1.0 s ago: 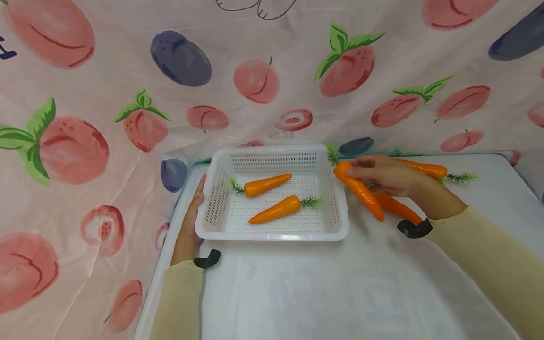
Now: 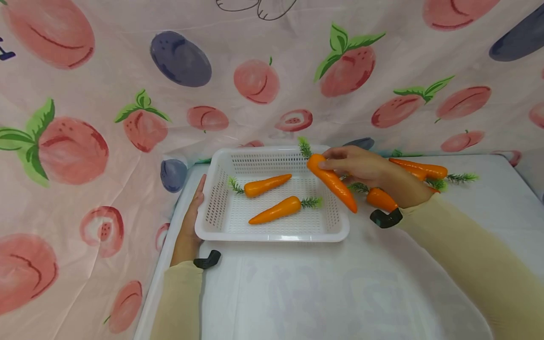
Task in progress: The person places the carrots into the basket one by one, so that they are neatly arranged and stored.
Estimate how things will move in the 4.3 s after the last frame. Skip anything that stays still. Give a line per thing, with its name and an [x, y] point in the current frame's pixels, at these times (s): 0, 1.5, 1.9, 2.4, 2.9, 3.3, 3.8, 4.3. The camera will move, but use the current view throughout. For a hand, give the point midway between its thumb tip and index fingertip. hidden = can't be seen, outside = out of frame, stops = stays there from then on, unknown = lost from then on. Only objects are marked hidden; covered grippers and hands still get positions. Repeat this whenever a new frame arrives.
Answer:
orange toy carrot with green top: [331, 179] [287, 181] [285, 182] [286, 183] [265, 220] stops
right hand: [319, 162] [273, 167] [272, 168] [272, 169] [276, 169] [288, 168] [310, 162] [336, 160]

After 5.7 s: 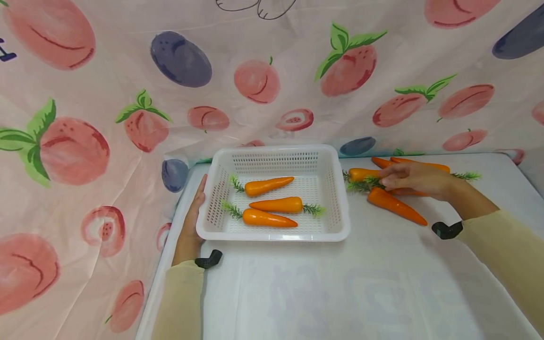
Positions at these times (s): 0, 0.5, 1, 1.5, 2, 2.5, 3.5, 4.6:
orange toy carrot with green top: [394, 205] [394, 205] [392, 227] [391, 224] [389, 224] [388, 224] [398, 215] [390, 194]
right hand: [381, 181] [377, 195] [368, 218] [367, 219] [368, 219] [370, 216] [381, 199] [373, 175]

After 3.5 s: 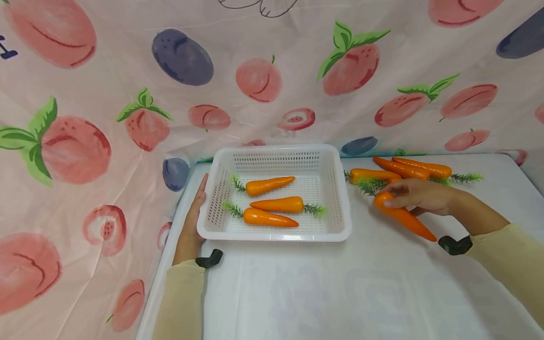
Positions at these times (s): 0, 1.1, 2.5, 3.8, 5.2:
orange toy carrot with green top: [403, 215] [395, 195] [348, 173] [310, 172] [302, 178]
right hand: [382, 199] [375, 175] [331, 153] [294, 152] [285, 160]

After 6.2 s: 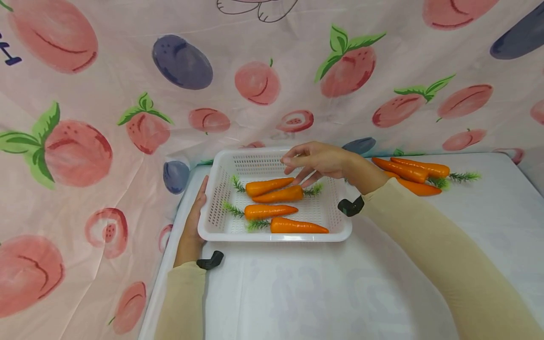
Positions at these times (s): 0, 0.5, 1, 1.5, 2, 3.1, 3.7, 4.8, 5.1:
orange toy carrot with green top: [416, 188] [416, 188] [416, 188] [416, 188] [416, 188] [416, 188] [414, 197] stops
right hand: [284, 163] [289, 163] [308, 160] [335, 158] [369, 152] [397, 175] [393, 189] stops

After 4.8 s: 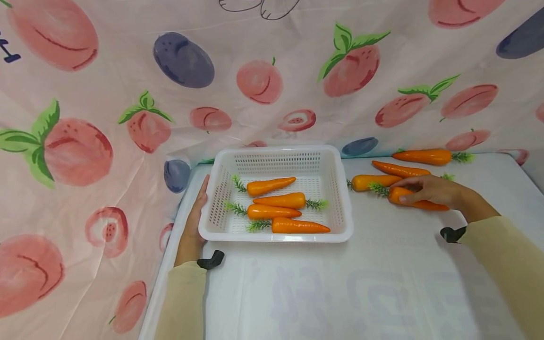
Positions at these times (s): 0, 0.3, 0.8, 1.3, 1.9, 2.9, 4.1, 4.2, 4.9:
orange toy carrot with green top: [416, 200] [417, 200] [416, 199] [413, 195] [411, 189] [396, 170] [359, 167] [355, 168] [330, 167]
right hand: [396, 194] [395, 193] [395, 187] [392, 185] [390, 177] [374, 160] [336, 157] [332, 158] [308, 157]

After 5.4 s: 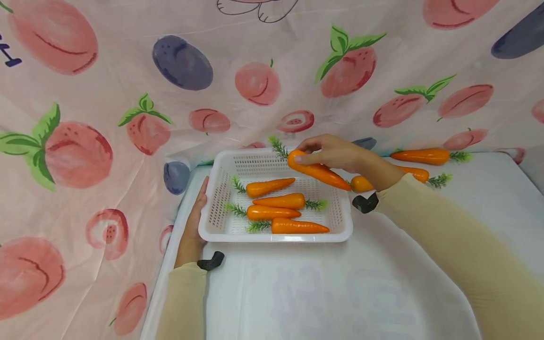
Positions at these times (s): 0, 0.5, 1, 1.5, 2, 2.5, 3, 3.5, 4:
orange toy carrot with green top: [317, 170] [302, 173] [296, 177] [296, 177] [295, 181] [296, 211] stops
right hand: [295, 160] [282, 163] [276, 168] [276, 168] [276, 169] [278, 169] [290, 166] [316, 157] [343, 149]

